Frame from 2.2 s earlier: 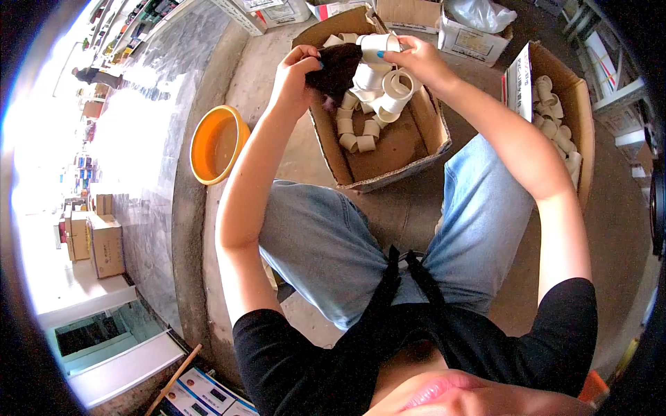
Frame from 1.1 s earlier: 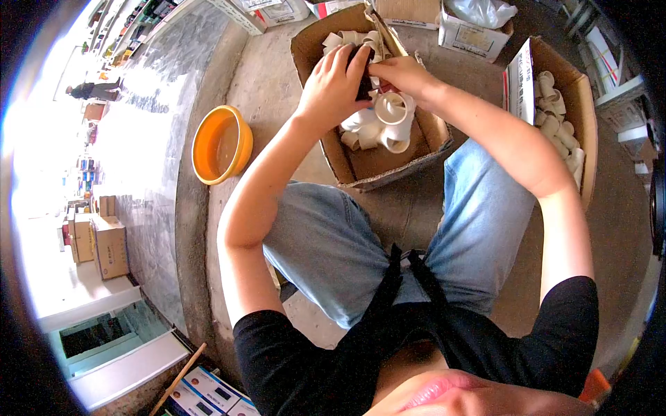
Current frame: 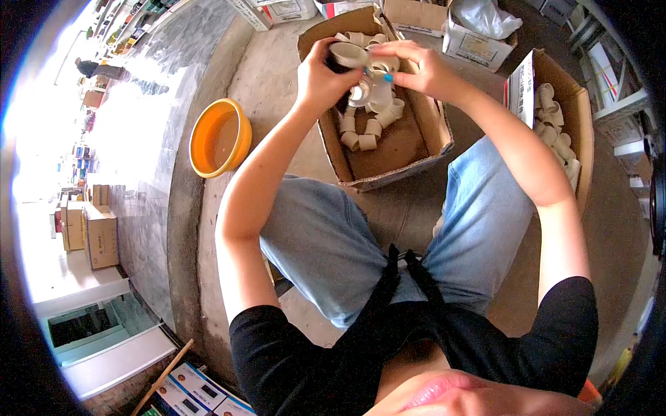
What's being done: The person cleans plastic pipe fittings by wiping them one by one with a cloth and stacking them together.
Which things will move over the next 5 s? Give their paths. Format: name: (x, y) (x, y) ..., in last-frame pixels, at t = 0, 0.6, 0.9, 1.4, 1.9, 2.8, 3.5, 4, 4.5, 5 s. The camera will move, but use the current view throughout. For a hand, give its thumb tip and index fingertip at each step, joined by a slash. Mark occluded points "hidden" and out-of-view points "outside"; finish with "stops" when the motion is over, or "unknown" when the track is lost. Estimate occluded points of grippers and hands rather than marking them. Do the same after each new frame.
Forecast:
dark brown cloth: (335, 63) (362, 91) (356, 86) (348, 84) (328, 92) (361, 100) (361, 94) (358, 97) (351, 99) (377, 78)
tied bunch of white pipe fittings: (366, 81) (401, 98) (380, 94) (376, 101) (362, 110) (382, 116) (382, 107) (385, 108) (379, 107) (382, 112)
left hand: (357, 69)/(342, 46) (349, 49)/(364, 60) (358, 49)/(358, 46) (346, 41)/(362, 54) (305, 33)/(366, 47) (368, 55)/(357, 62) (359, 46)/(368, 52) (367, 62)/(366, 45) (346, 50)/(366, 51) (364, 51)/(356, 44)
right hand: (390, 77)/(378, 51) (363, 91)/(367, 79) (372, 83)/(366, 38) (371, 95)/(363, 55) (375, 93)/(365, 43) (374, 95)/(373, 62) (381, 88)/(375, 46) (375, 98)/(365, 49) (372, 90)/(361, 47) (373, 91)/(362, 43)

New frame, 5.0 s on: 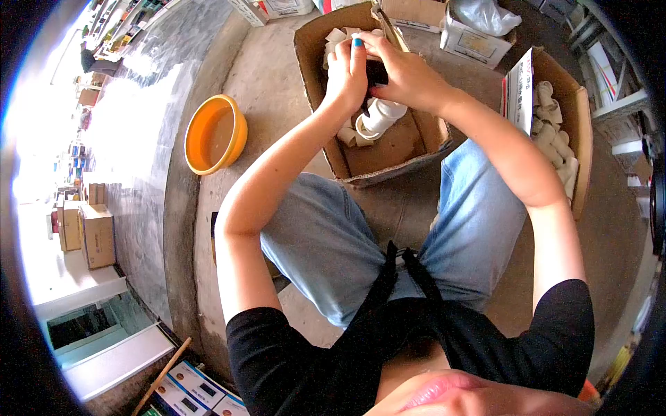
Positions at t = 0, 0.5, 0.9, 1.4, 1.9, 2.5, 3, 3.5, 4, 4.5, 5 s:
dark brown cloth: (376, 73) (346, 81) (330, 77) (373, 90) (333, 70) (332, 82) (365, 85) (330, 65) (331, 83) (327, 88) (339, 105)
tied bunch of white pipe fittings: (381, 108) (376, 103) (374, 99) (375, 118) (370, 104) (366, 103) (372, 121) (360, 108) (376, 109) (358, 110) (367, 123)
left hand: (363, 45)/(355, 39) (352, 49)/(365, 49) (316, 28)/(377, 36) (365, 48)/(339, 54) (314, 36)/(358, 41) (317, 31)/(359, 42) (355, 50)/(337, 50) (322, 31)/(358, 41) (320, 39)/(357, 44) (325, 43)/(356, 47) (355, 53)/(376, 60)
right hand: (373, 86)/(361, 37) (370, 84)/(370, 45) (377, 77)/(372, 22) (380, 91)/(367, 65) (373, 95)/(362, 45) (375, 88)/(363, 41) (370, 96)/(358, 64) (368, 98)/(357, 52) (370, 92)/(357, 49) (365, 96)/(356, 44) (366, 123)/(348, 42)

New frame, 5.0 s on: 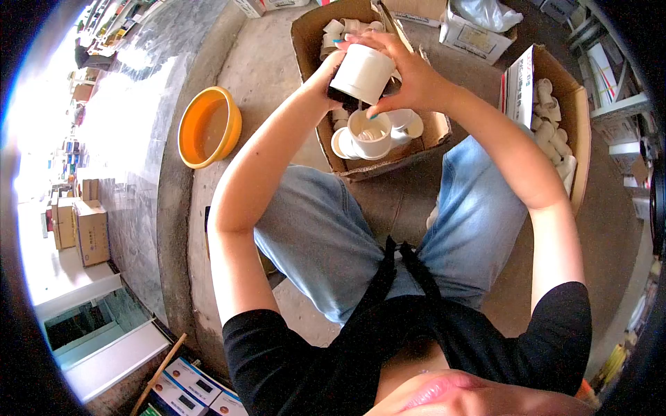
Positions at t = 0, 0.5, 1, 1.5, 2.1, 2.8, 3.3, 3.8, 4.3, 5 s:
dark brown cloth: (339, 96) (335, 66) (346, 45) (356, 43) (372, 38) (356, 49) (352, 47) (360, 56) (349, 52) (372, 50)
tied bunch of white pipe fittings: (368, 114) (368, 94) (419, 66) (399, 94) (409, 75) (402, 76) (401, 85) (406, 73) (407, 89) (405, 93)
left hand: (357, 43)/(379, 50) (346, 42)/(342, 35) (323, 25)/(345, 12) (337, 41)/(342, 13) (370, 46)/(370, 10) (359, 49)/(348, 20) (367, 58)/(356, 31) (357, 58)/(365, 33) (356, 61)/(359, 45) (364, 60)/(365, 36)
right hand: (369, 114)/(353, 30) (366, 68)/(374, 15) (407, 24)/(414, 22) (419, 46)/(388, 31) (400, 35)/(395, 30) (400, 64)/(388, 27) (395, 67)/(383, 29) (401, 50)/(391, 23) (403, 74)/(391, 38) (412, 24)/(393, 64)

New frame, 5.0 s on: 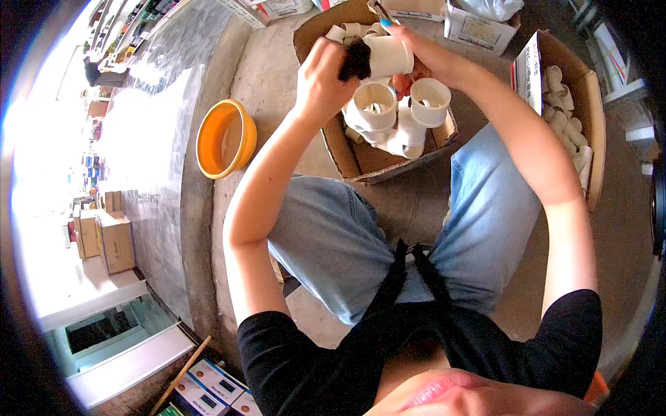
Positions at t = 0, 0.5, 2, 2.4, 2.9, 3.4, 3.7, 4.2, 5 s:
dark brown cloth: (355, 60) (336, 55) (344, 53) (331, 55) (326, 65) (344, 66) (331, 47) (340, 51) (333, 58)
tied bunch of white pipe fittings: (393, 100) (386, 81) (383, 97) (365, 78) (370, 98) (374, 93) (375, 86) (375, 85) (369, 81)
left hand: (350, 71)/(345, 48) (343, 64)/(343, 42) (348, 64)/(343, 42) (334, 52)/(336, 49) (335, 74)/(337, 51) (337, 72)/(341, 52) (338, 47)/(331, 40) (347, 59)/(342, 54) (333, 46)/(332, 44)
right hand: (389, 28)/(380, 71) (390, 62)/(370, 24) (383, 34)/(375, 67) (378, 74)/(374, 23) (378, 73)/(363, 29) (380, 35)/(372, 60) (377, 45)/(371, 16) (386, 62)/(384, 25) (376, 59)/(369, 12)

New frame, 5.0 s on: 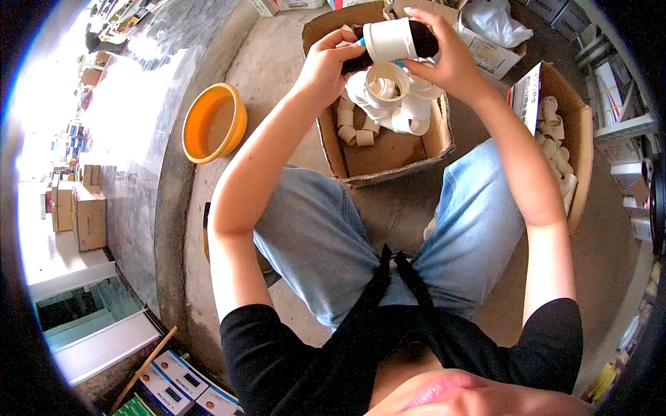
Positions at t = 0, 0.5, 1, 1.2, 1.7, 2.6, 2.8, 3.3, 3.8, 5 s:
dark brown cloth: (357, 54) (361, 49) (352, 53) (355, 56) (362, 53) (355, 47) (361, 41) (376, 50) (362, 43) (355, 42)
tied bunch of white pipe fittings: (391, 83) (387, 99) (385, 90) (388, 87) (389, 96) (386, 82) (390, 83) (397, 92) (389, 81) (387, 100)
left hand: (359, 43)/(359, 40) (364, 56)/(362, 49) (355, 45)/(356, 39) (356, 47)/(359, 42) (366, 61)/(364, 50) (349, 41)/(355, 35) (355, 39)/(358, 31) (371, 51)/(376, 41) (360, 40)/(361, 35) (357, 45)/(360, 34)
right hand: (402, 64)/(406, 17) (396, 66)/(398, 46) (395, 62)/(399, 30) (399, 69)/(403, 24) (409, 53)/(404, 60) (401, 59)/(406, 20) (402, 54)/(409, 27) (420, 27)/(405, 48) (400, 62)/(408, 26) (402, 55)/(403, 38)

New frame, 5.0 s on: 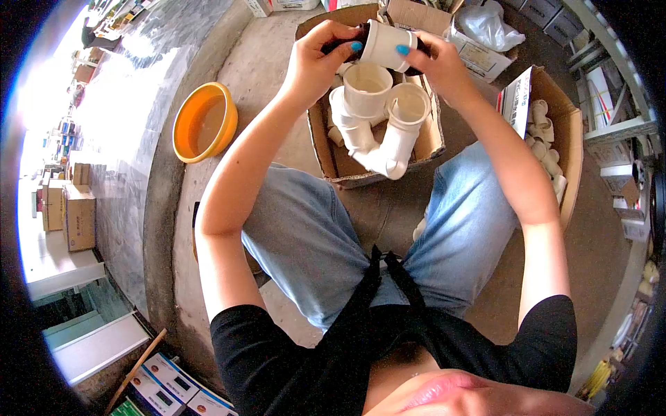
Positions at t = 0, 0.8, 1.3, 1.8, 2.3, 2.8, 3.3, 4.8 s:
dark brown cloth: (352, 42) (392, 58) (409, 61) (438, 54) (415, 112) (406, 102) (410, 96) (381, 67)
tied bunch of white pipe fittings: (381, 100) (377, 101) (387, 95) (350, 89) (365, 95) (366, 78) (382, 77) (368, 97)
left hand: (353, 45)/(357, 33) (372, 88)/(365, 51) (382, 86)/(371, 51) (351, 72)/(338, 39) (375, 80)/(356, 47) (364, 84)/(350, 42) (360, 92)/(379, 64) (378, 81)/(364, 49)
right hand: (397, 56)/(399, 39) (378, 61)/(385, 60) (402, 44)/(397, 50) (461, 31)/(453, 33) (383, 75)/(382, 66) (390, 51)/(384, 63) (407, 37)/(395, 52) (382, 74)/(367, 47)

